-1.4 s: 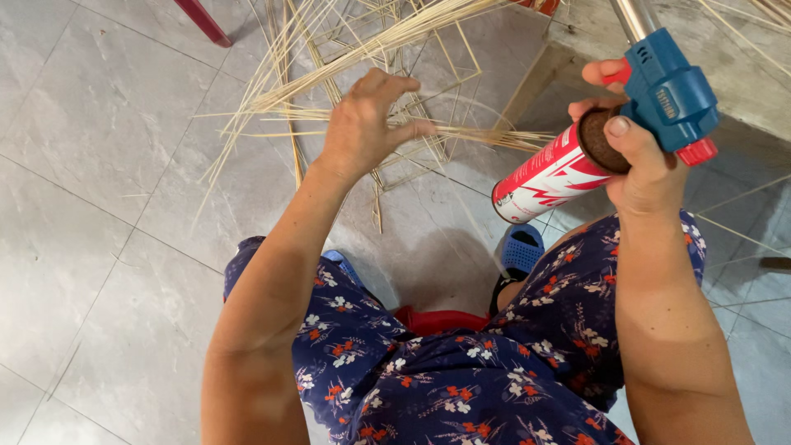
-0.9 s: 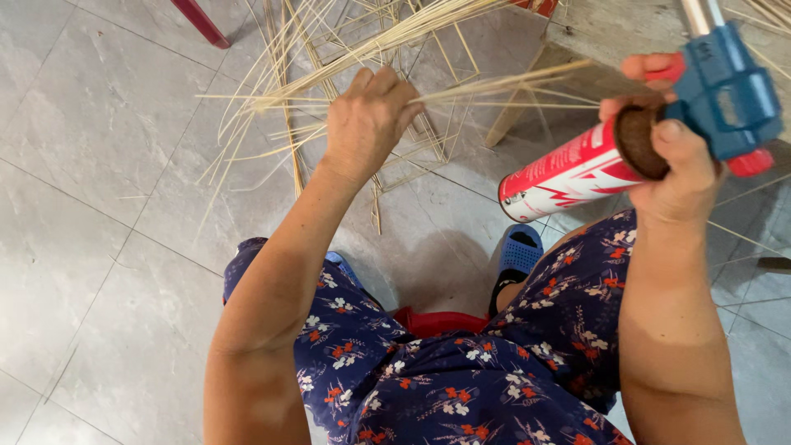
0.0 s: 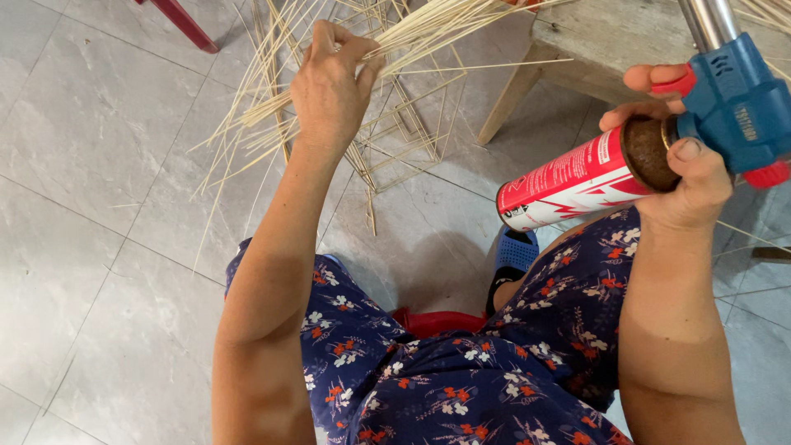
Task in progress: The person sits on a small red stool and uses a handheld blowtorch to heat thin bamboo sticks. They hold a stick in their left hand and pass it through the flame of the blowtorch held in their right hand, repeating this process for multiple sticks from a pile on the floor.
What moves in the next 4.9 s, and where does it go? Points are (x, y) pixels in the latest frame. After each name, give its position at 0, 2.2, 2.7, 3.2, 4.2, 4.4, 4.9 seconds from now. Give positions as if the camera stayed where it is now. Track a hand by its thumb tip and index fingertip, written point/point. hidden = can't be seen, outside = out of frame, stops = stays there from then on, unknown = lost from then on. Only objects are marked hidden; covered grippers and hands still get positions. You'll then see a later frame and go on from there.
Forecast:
blue blowtorch with red gas canister: (651, 151) (650, 149) (655, 148) (658, 143) (596, 40) (641, 49) (762, 115)
single thin bamboo stick: hidden hidden hidden hidden (465, 66) (460, 85) (482, 120)
right hand: (681, 149)/(661, 86) (677, 143)/(677, 81) (678, 141)/(683, 80) (687, 129)/(688, 70) (615, 17)/outside (675, 33)/outside outside/(783, 55)

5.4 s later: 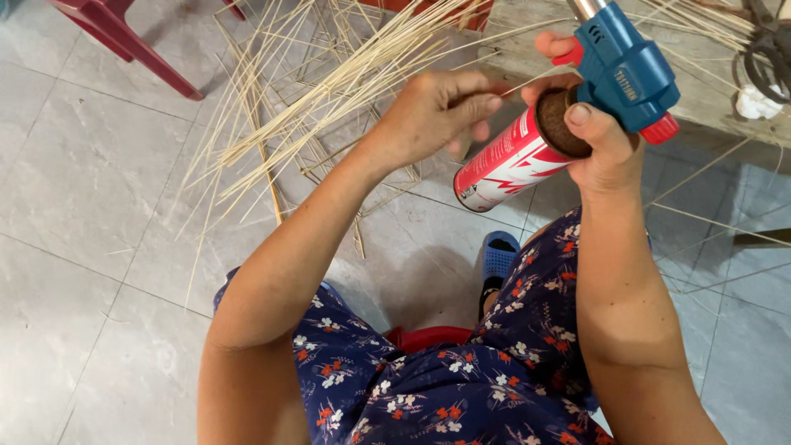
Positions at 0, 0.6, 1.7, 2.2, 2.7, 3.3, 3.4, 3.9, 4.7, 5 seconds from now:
blue blowtorch with red gas canister: (562, 121) (585, 116) (552, 129) (541, 141) (590, 109) (619, 108) (633, 101) (688, 87) (495, 181) (502, 170)
single thin bamboo stick: (476, 106) (371, 93) (333, 108) (331, 110) (333, 115) (337, 117) (337, 118) (339, 121) (338, 113) (337, 113)
left hand: (488, 100)/(498, 99) (361, 105)/(361, 85) (315, 113)/(324, 109) (316, 115)/(322, 112) (316, 120)/(323, 118) (319, 124)/(326, 121) (319, 124)/(326, 122) (322, 129)/(330, 126) (321, 124)/(329, 119) (321, 123)/(329, 117)
right hand: (580, 115)/(571, 52) (603, 108)/(599, 40) (555, 123)/(554, 64) (539, 140)/(533, 84) (599, 100)/(597, 47) (637, 92)/(635, 47) (653, 82)/(655, 40) (722, 60)/(740, 16) (488, 184)/(472, 138) (498, 171)/(485, 120)

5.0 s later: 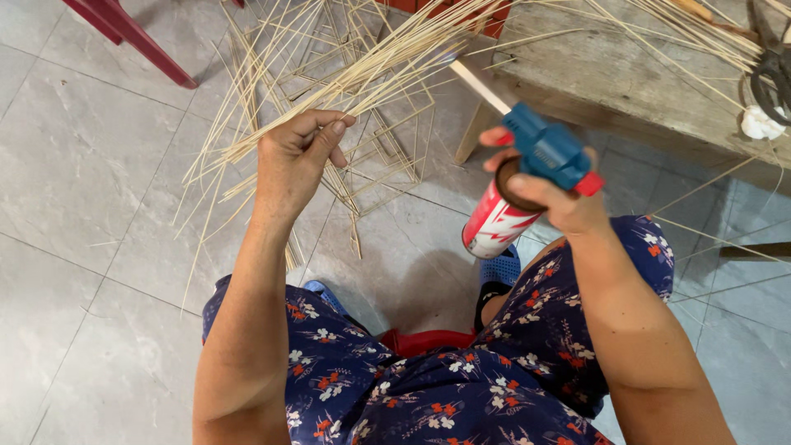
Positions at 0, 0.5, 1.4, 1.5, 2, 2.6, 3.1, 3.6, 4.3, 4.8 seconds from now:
blue blowtorch with red gas canister: (524, 182) (548, 172) (586, 164) (601, 164) (575, 178) (531, 166) (529, 145) (520, 153) (514, 175) (500, 190)
single thin bamboo stick: (358, 115) (345, 105) hidden hidden hidden (390, 119) (398, 125) (376, 110) (351, 114) (348, 116)
left hand: (341, 124)/(350, 118) (321, 110)/(336, 105) outside/(1, 35) (10, 55)/(17, 25) (40, 155)/(22, 95) (386, 121)/(389, 101) (408, 148)/(411, 125) (367, 124)/(368, 112) (339, 122)/(340, 113) (337, 126)/(337, 117)
right hand: (520, 183)/(510, 131) (552, 169)/(545, 111) (608, 158)/(580, 107) (625, 162)/(597, 108) (605, 184)/(562, 126) (549, 163)/(513, 101) (543, 143)/(512, 92) (531, 154)/(505, 95) (513, 172)/(493, 119) (498, 192)/(476, 144)

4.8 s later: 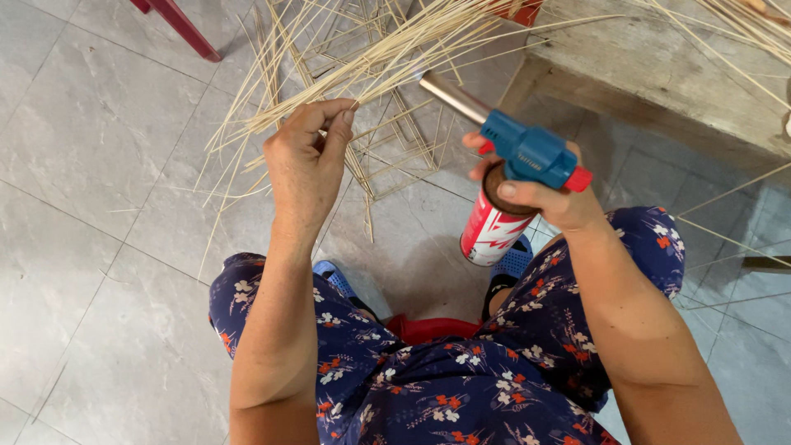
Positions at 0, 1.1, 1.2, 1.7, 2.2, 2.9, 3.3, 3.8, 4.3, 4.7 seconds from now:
blue blowtorch with red gas canister: (512, 185) (575, 129) (581, 127) (577, 127) (549, 142) (500, 168) (503, 171) (541, 172) (550, 172) (596, 144)
single thin bamboo stick: (361, 103) (360, 105) (361, 104) (358, 108) (395, 184) (439, 164) (443, 175) (368, 107) (372, 106) (379, 104)
left hand: (348, 112)/(350, 103) (333, 120)/(332, 113) (332, 121)/(330, 113) (330, 128)/(330, 118) (372, 194)/(378, 186) (424, 177)/(430, 159) (431, 190)/(435, 165) (339, 141)/(343, 131) (337, 144)/(340, 137) (337, 149)/(340, 141)
right hand: (510, 187)/(489, 137) (581, 106)/(587, 71) (587, 100)/(593, 71) (585, 103)/(585, 74) (562, 131)/(538, 79) (496, 166)/(481, 113) (503, 168)/(489, 113) (542, 180)/(521, 122) (550, 173)/(535, 117) (607, 139)/(598, 85)

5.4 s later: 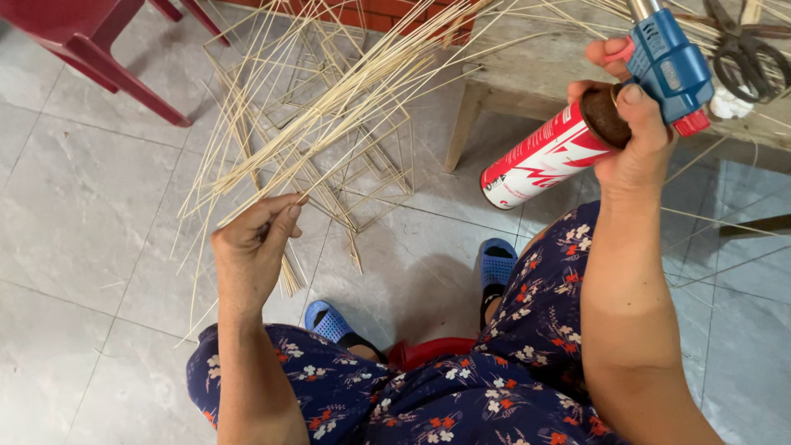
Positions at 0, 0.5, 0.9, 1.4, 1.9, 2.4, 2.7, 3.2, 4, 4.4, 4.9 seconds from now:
blue blowtorch with red gas canister: (608, 114) (632, 105) (585, 128) (489, 200) (549, 149) (610, 120) (606, 121) (512, 195) (499, 188) (464, 215) (486, 204)
single thin bamboo stick: (350, 151) (353, 152) (346, 151) (338, 149) (343, 154) (346, 158) (347, 159) (342, 156) (328, 155) (302, 150) hidden
left hand: (297, 208)/(298, 196) (298, 211)/(298, 200) (293, 210)/(295, 198) (291, 209)/(294, 199) (294, 212)/(298, 202) (296, 213)/(300, 202) (294, 214)/(299, 203) (295, 211)/(298, 201) (296, 201)/(302, 186) (274, 190)/(279, 174) unknown
right hand: (629, 93)/(621, 59) (656, 79)/(654, 37) (599, 114)/(588, 71) (488, 203)/(464, 157) (556, 139)/(545, 90) (630, 98)/(622, 63) (623, 101)/(611, 72) (516, 199)/(488, 153) (499, 188)/(477, 140) (462, 220)/(436, 175) (486, 203)/(462, 148)

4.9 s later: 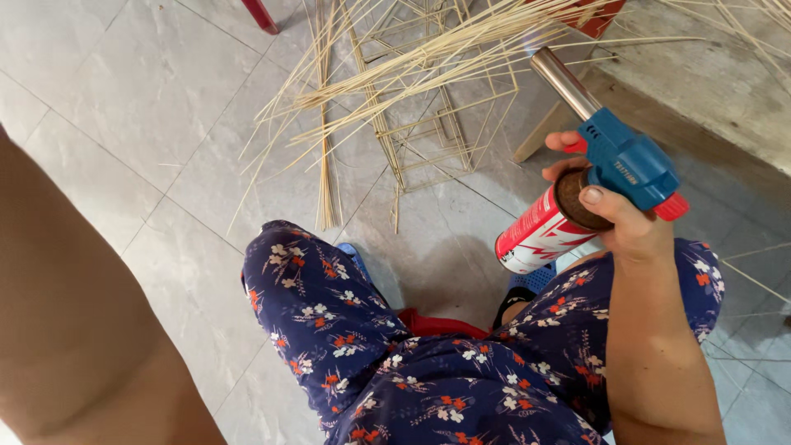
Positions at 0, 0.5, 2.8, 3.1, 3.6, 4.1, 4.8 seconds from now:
blue blowtorch with red gas canister: (585, 198) (583, 197) hidden (639, 193) (640, 202) (626, 209) (621, 206)
thin bunch of bamboo sticks: hidden hidden (156, 264) (241, 254) (272, 156) stops

